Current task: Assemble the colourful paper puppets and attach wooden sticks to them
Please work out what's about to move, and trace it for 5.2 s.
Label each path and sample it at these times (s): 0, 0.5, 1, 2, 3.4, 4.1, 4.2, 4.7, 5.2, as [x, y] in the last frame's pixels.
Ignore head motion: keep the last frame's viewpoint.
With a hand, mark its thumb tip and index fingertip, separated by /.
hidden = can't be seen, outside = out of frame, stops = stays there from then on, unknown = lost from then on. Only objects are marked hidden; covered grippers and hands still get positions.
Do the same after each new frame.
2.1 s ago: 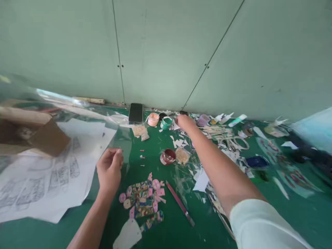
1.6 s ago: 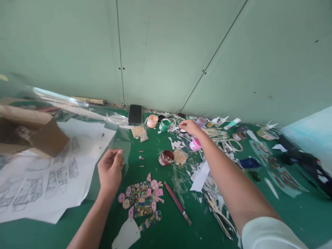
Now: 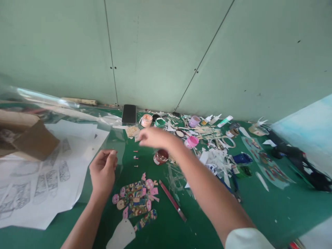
right hand: [148, 140]/[143, 141] [184, 129]/[180, 130] [184, 130]/[181, 129] [186, 126]/[181, 125] [161, 118]/[154, 116] [172, 123]/[167, 124] [174, 123]/[170, 123] [168, 126]/[167, 124] [179, 126]/[176, 125]

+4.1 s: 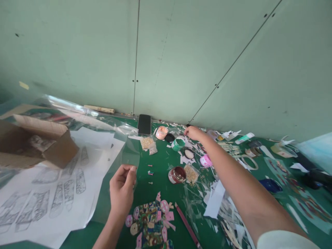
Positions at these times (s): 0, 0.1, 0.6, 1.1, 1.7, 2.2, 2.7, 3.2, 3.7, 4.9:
wide white paper strip: [215, 199] [215, 199] [215, 199] [215, 199] [215, 199] [215, 199] [222, 190] [251, 181] [288, 212] [278, 242]
left hand: [134, 166]/[135, 173] [135, 167]/[134, 173] [134, 166]/[134, 171] [133, 165]/[133, 171] [137, 164]/[136, 167] [136, 173]/[132, 172] [139, 168]/[135, 168] [136, 167]/[132, 167] [136, 167]/[134, 168] [140, 165]/[137, 167]
right hand: [188, 135]/[182, 136] [189, 135]/[185, 136] [184, 139]/[182, 136] [195, 139]/[192, 138] [244, 187]/[239, 180] [228, 210]/[223, 199] [225, 187]/[231, 168] [259, 174]/[256, 166] [302, 204]/[294, 184] [234, 157]/[223, 148]

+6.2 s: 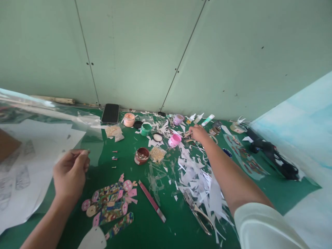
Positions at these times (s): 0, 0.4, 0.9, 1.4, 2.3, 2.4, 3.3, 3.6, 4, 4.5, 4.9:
tiny puppet joint pin: hidden [197, 130] [130, 177] [129, 177] [121, 195] [123, 195] [120, 191] [118, 190] [120, 185] [109, 185] [106, 176]
left hand: [89, 153]/[88, 155] [84, 152]/[82, 155] [82, 155]/[85, 158] [117, 172]/[115, 171] [124, 201]/[121, 199] [123, 201]/[121, 193] [119, 190]/[121, 189] [116, 189]/[118, 189] [117, 185]/[119, 187] [105, 181]/[108, 183] [104, 176]/[105, 179]
right hand: [192, 134]/[189, 133] [199, 133]/[194, 130] [132, 182]/[129, 180] [133, 179]/[127, 178] [121, 196]/[125, 194] [123, 195]/[126, 191] [115, 204]/[120, 198] [111, 205]/[118, 197] [115, 193]/[117, 190] [115, 193]/[110, 185] [113, 194]/[104, 194]

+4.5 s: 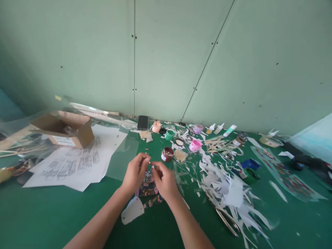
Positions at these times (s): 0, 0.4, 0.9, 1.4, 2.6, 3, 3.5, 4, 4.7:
tiny puppet joint pin: [150, 162] [147, 158] [151, 147] [147, 149] hidden hidden hidden hidden hidden
left hand: [148, 158]/[149, 162] [146, 157]/[146, 161] [149, 148]/[150, 149] [144, 149]/[147, 151] [144, 162]/[147, 162] [144, 163]/[147, 162] [144, 163]/[147, 162] [144, 161]/[147, 161] [140, 156]/[146, 152]
right hand: [154, 168]/[149, 164] [153, 169]/[146, 168] [153, 173]/[144, 170] unknown

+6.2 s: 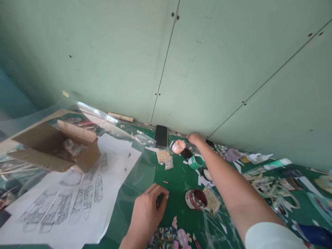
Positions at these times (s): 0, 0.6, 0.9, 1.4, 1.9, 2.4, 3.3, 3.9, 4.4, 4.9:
left hand: [162, 195]/[167, 198] [163, 195]/[167, 198] [162, 195]/[167, 198] [162, 195]/[167, 198] [163, 194]/[167, 196] [163, 192]/[168, 192] [170, 191]/[166, 191] [172, 187]/[164, 185] stops
right hand: [184, 138]/[186, 136] [178, 138]/[174, 134] [178, 137]/[172, 134] [181, 135]/[175, 134] [183, 136]/[178, 136] [196, 139]/[191, 138] [241, 142]/[235, 141] [234, 154]/[226, 154] [224, 156]/[218, 148] [231, 153]/[237, 143]

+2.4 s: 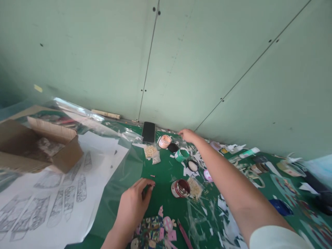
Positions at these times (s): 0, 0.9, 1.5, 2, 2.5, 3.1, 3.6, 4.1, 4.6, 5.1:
lilac paint jar: [215, 146] [215, 146] [215, 146] [215, 146] [215, 143] [222, 151] stops
left hand: [149, 186]/[154, 186] [155, 184]/[153, 185] [157, 180]/[150, 180] [156, 180]/[150, 180] [157, 180]/[150, 181] [156, 179]/[149, 177] [158, 180]/[150, 175] [159, 180]/[152, 175] stops
right hand: [182, 135]/[177, 135] [220, 136]/[215, 135] [214, 147]/[208, 147] [207, 149]/[202, 142] [213, 146]/[217, 136] [221, 152]/[222, 143] [245, 178]/[232, 169] [282, 173]/[276, 173] [268, 179]/[249, 168] [237, 168]/[234, 164]

